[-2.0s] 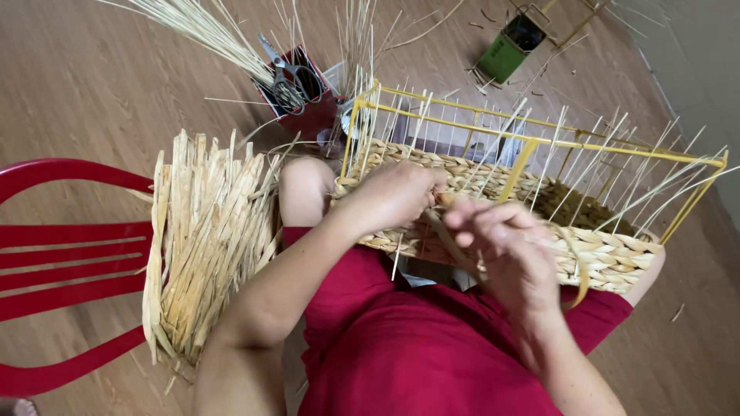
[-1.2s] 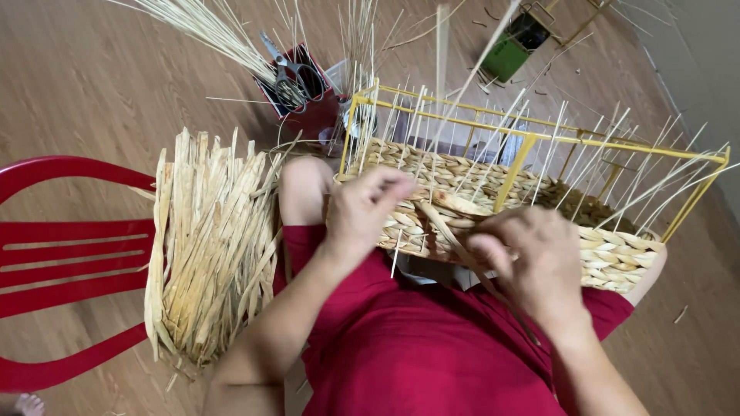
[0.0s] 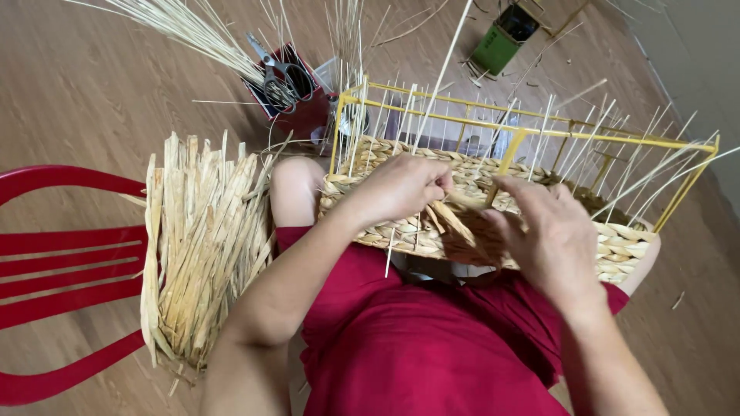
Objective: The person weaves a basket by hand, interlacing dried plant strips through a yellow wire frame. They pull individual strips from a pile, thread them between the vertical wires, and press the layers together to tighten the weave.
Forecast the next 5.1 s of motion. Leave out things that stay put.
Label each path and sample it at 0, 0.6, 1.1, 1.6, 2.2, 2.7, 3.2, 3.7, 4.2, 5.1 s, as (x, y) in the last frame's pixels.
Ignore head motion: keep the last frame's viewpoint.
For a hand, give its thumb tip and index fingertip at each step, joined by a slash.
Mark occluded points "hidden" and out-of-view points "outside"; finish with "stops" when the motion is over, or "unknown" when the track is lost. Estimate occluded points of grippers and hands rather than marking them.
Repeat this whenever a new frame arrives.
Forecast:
dried golden plant strip: (453, 222) (457, 218) (456, 215) (464, 203) (540, 196) (554, 229) (511, 222) (508, 214) (509, 215) (496, 228)
dried pale plant strip: (486, 208) (570, 236) (569, 232) (583, 215) (506, 214) (459, 214) (469, 226) (467, 221) (476, 232) (504, 118)
left hand: (441, 192)/(448, 187) (450, 183)/(448, 164) (455, 182)/(459, 186) (442, 209)/(454, 203) (445, 200)/(452, 180) (459, 190)/(453, 191) (456, 198)/(461, 195) (443, 176)/(441, 164) (462, 191)/(461, 174) (479, 196)/(480, 196)
right hand: (482, 215)/(492, 191) (445, 234)/(471, 206) (445, 228)/(464, 205) (462, 216)/(465, 203) (478, 188)/(479, 168) (516, 220)/(496, 212) (537, 212)/(556, 181) (505, 231)/(516, 223) (503, 255)/(513, 246) (502, 190)/(508, 156)

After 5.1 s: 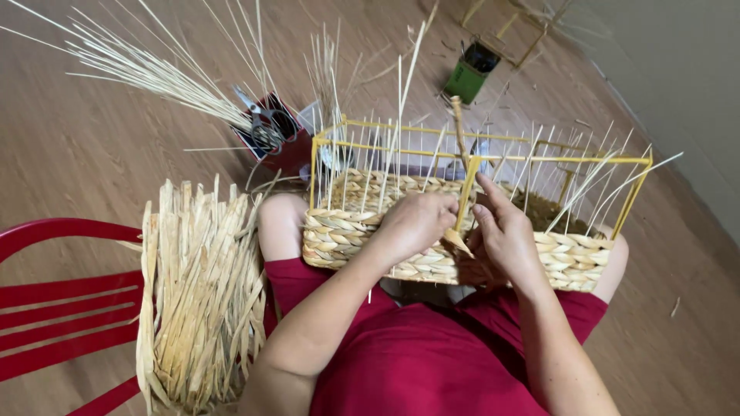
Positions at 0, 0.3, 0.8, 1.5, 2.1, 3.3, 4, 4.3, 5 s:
woven basket with yellow wire frame: (465, 214) (468, 216) (462, 215) (462, 213) (453, 219) (450, 219) (454, 219) (451, 214) (452, 212)
dried golden plant strip: (462, 246) (468, 253) (456, 263) (456, 263) (456, 263) (452, 270) (483, 266) (488, 253) (545, 283)
dried pale plant strip: (462, 144) (465, 165) (493, 231) (530, 263) (530, 263) (530, 263) (530, 263) hidden hidden
left hand: (454, 216)/(456, 215) (456, 221)/(455, 224) (421, 213)/(430, 198) (311, 209)/(317, 196) (300, 217)/(308, 207) (435, 234)/(458, 224) (442, 248)/(457, 240) (461, 248)/(457, 239) (453, 232)/(454, 225)
right hand: (475, 209)/(478, 177) (488, 204)/(485, 199) (503, 220)/(496, 209) (605, 243)/(612, 228) (583, 260)/(582, 249) (456, 274)/(469, 265) (502, 268)/(504, 255) (506, 252)/(506, 237) (481, 255)/(483, 231)

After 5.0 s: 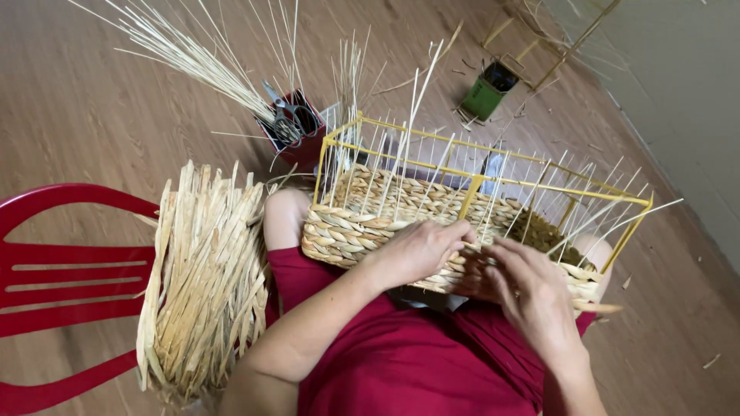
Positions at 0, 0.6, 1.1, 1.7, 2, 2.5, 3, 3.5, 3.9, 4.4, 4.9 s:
dried golden plant strip: (555, 300) (501, 266) (500, 273) (540, 306) (559, 248) (559, 256) (554, 263) (543, 276) (541, 279) (541, 275) (546, 283)
dried pale plant strip: hidden hidden hidden (481, 264) (483, 266) (490, 281) (504, 309) (501, 302) (507, 303) stops
left hand: (463, 245)/(466, 239) (466, 253)/(466, 246) (466, 254)/(467, 248) (463, 245)/(467, 240) (464, 245)/(466, 238) (465, 237)/(464, 232) (475, 244)/(483, 236) (463, 232)/(470, 228) (239, 209)/(243, 202) (192, 237)/(178, 233) (119, 222)/(115, 217)
right hand: (491, 270)/(495, 246) (517, 278)/(513, 270) (516, 266)/(503, 252) (502, 274)/(496, 239) (519, 253)/(505, 238) (543, 247)/(532, 250) (502, 271)/(513, 251) (511, 270)/(521, 260) (519, 279)/(515, 261) (522, 279)/(519, 263) (517, 283)/(512, 266)

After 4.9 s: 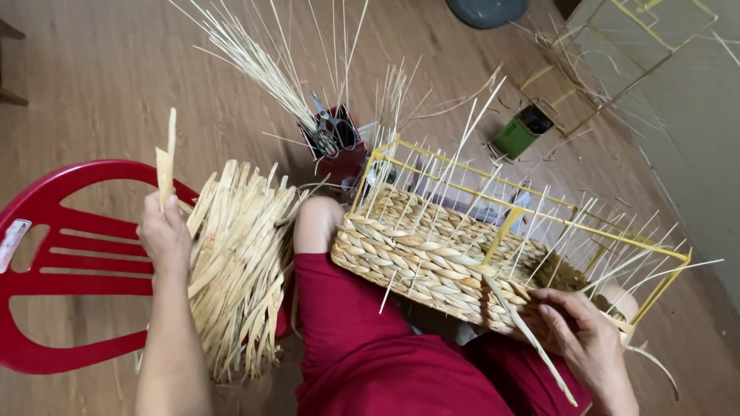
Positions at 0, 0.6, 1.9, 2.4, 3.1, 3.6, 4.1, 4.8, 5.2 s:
dried golden plant strip: (572, 314) (642, 319) (642, 319) (642, 319) (642, 319) (642, 319) (642, 319) (642, 319) hidden
dried pale plant strip: (530, 337) (530, 337) (530, 337) (530, 337) (530, 320) (511, 301) (501, 291) (577, 260) (562, 272)
long dried tan plant strip: (165, 179) (497, 314) (590, 321) (597, 360) (561, 296) (536, 289) (534, 291) (527, 287) (516, 315)
left hand: (165, 199)/(162, 195) (488, 324)/(494, 313) (448, 262)/(455, 264) (108, 212)/(113, 202) (485, 273)/(489, 258) (499, 272)/(502, 264) (501, 268)/(503, 258) (510, 269)/(507, 263) (512, 264)/(509, 264)
right hand: (545, 310)/(541, 292) (562, 366)/(565, 307) (711, 283)/(694, 270) unknown

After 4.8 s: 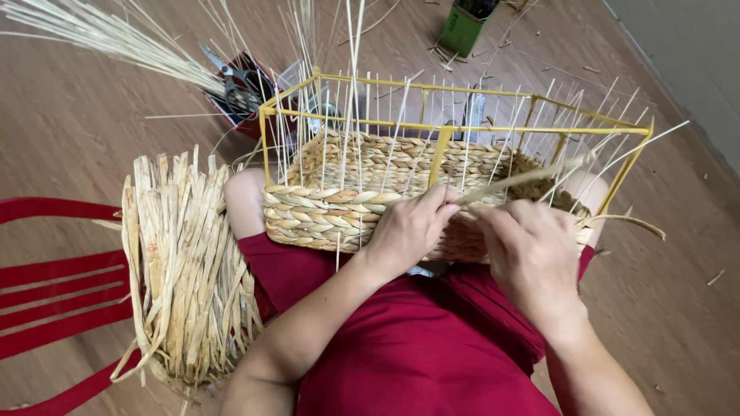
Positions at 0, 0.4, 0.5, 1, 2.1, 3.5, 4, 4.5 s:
dried pale plant strip: (520, 179) (510, 195) (522, 210) (520, 215) hidden hidden hidden hidden
long dried tan plant strip: (480, 220) (477, 250) (475, 242) (472, 234) (584, 173) (537, 202) (566, 209) (531, 225)
left hand: (455, 208)/(451, 202) (455, 203)/(454, 202) (458, 202)/(458, 203) (444, 204)/(450, 181) (468, 198)/(467, 199) (499, 211)/(488, 208) (488, 210)/(490, 203) (497, 215)/(508, 212)
right hand: (483, 218)/(482, 204) (473, 227)/(475, 216) (484, 226)/(490, 208) (489, 247)/(506, 234) (547, 218)/(535, 212) (539, 221)/(544, 201) (534, 205)/(535, 201) (542, 234)/(559, 215)

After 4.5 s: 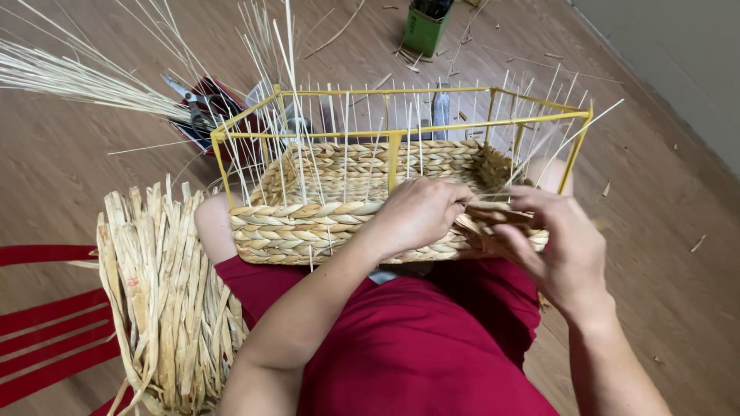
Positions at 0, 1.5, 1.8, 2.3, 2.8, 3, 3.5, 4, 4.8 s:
long dried tan plant strip: (503, 213) (520, 181) (546, 210) (524, 201) (518, 209) (512, 207) (524, 219) (551, 179) (516, 235)
left hand: (466, 207)/(477, 202) (476, 202)/(467, 197) (474, 211)/(474, 200) (481, 199)/(486, 195) (462, 181)/(459, 178) (486, 204)/(482, 175) (494, 213)/(497, 213) (482, 210)/(486, 198) (499, 200)/(516, 189)
right hand: (508, 221)/(520, 200) (509, 213)/(519, 191) (497, 197)/(503, 179) (517, 213)/(522, 190) (530, 215)/(548, 207) (495, 236)/(513, 223) (510, 225)/(520, 215) (514, 195)/(512, 174) (522, 211)/(530, 201)

